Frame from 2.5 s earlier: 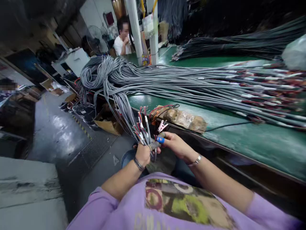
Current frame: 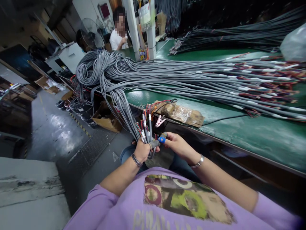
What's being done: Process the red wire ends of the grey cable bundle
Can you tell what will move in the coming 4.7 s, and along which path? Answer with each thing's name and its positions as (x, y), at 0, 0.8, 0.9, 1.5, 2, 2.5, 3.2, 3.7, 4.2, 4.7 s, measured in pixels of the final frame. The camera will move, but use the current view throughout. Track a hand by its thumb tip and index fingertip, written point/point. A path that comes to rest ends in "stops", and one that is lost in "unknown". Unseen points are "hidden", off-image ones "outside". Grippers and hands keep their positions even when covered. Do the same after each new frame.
grey cable bundle with red wire ends: (145, 131) (143, 130) (144, 130) (143, 130) (143, 130) (141, 130) (138, 124) (140, 123) (137, 126) (137, 124)
left hand: (160, 140)/(157, 145) (158, 138)/(156, 144) (159, 138)/(156, 144) (157, 137)/(156, 143) (157, 138)/(155, 143) (155, 137)/(154, 142) (154, 130)/(153, 134) (156, 130)/(155, 132) (152, 132)/(152, 136) (152, 128)/(150, 131)
right hand: (158, 139)/(161, 142) (160, 140)/(162, 142) (160, 140)/(163, 141) (159, 139)/(162, 141) (158, 140)/(161, 141) (161, 138)/(162, 139) (164, 118)/(157, 125) (164, 116)/(156, 124) (163, 118)/(158, 122) (162, 117)/(160, 122)

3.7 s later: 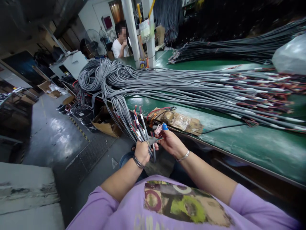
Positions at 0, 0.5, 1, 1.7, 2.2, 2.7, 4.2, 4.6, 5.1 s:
left hand: (156, 138)/(155, 139) (152, 139)/(151, 144) (152, 135)/(150, 138) (154, 142)/(152, 145) (159, 146)/(156, 150) (153, 135)/(152, 139) (154, 137)/(153, 141) (158, 137)/(156, 140) (154, 138)/(153, 142)
right hand: (164, 124)/(156, 132) (163, 126)/(158, 129) (162, 125)/(160, 129) (158, 139)/(161, 142) (156, 139)/(160, 142) (161, 124)/(157, 130) (161, 125)/(157, 130) (162, 125)/(159, 130) (163, 123)/(159, 129)

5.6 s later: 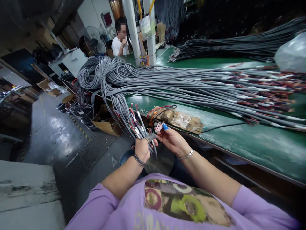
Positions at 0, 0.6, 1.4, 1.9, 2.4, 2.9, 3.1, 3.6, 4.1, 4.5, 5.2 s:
grey cable bundle with red wire ends: (139, 128) (136, 131) (138, 128) (136, 132) (140, 144) (148, 158) (129, 149) (126, 143) (135, 146) (147, 148) (140, 147)
left hand: (155, 134)/(155, 137) (152, 136)/(152, 140) (154, 132)/(154, 136) (152, 137)/(152, 140) (157, 154)/(156, 153) (164, 172)/(163, 169) (142, 153)/(148, 155) (141, 149)/(145, 148) (152, 153)/(153, 158) (161, 161)/(158, 165) (156, 152)/(156, 159)
right hand: (163, 124)/(160, 127) (162, 122)/(158, 127) (163, 122)/(159, 126) (167, 125)/(163, 131) (155, 148)/(153, 143) (160, 158)/(158, 159) (162, 155)/(159, 156) (151, 171)/(150, 174) (155, 160)/(154, 160) (155, 157)/(156, 157) (158, 153)/(160, 155)

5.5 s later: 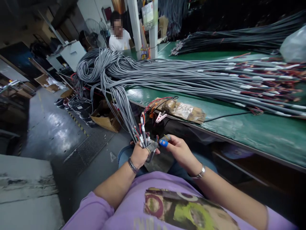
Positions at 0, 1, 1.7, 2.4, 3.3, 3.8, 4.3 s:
grey cable bundle with red wire ends: (142, 136) (141, 136) (142, 135) (136, 132) (142, 119) (143, 120) (140, 122)
left hand: (158, 142)/(159, 150) (156, 142)/(155, 151) (157, 143)/(155, 150) (152, 138)/(151, 144) (157, 127)/(154, 131) (158, 128)/(155, 133) (156, 127)/(155, 134)
right hand: (160, 142)/(162, 144) (154, 140)/(157, 144) (154, 138)/(156, 143) (165, 129)/(163, 135) (164, 111)/(159, 117) (167, 111)/(159, 118) (164, 113)/(159, 119)

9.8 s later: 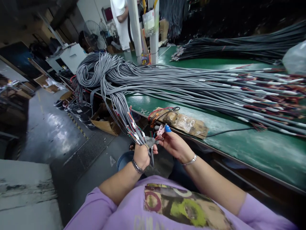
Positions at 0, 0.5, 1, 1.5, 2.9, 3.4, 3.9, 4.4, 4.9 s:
grey cable bundle with red wire ends: (137, 135) (140, 134) (140, 139) (142, 141) (142, 141) (140, 139) stops
left hand: (155, 138)/(154, 142) (157, 137)/(156, 142) (156, 145)/(155, 152) (158, 148)/(156, 153) (158, 149)/(157, 154) (156, 146)/(157, 150) (158, 148)/(157, 152) (157, 147)/(155, 151) (156, 146)/(154, 150)
right hand: (165, 126)/(160, 130) (167, 126)/(161, 132) (157, 142)/(158, 144) (164, 136)/(166, 139) (158, 147)/(160, 150) (159, 145)/(161, 147) (159, 146)/(160, 149) (158, 149)/(160, 150) (155, 146)/(156, 146)

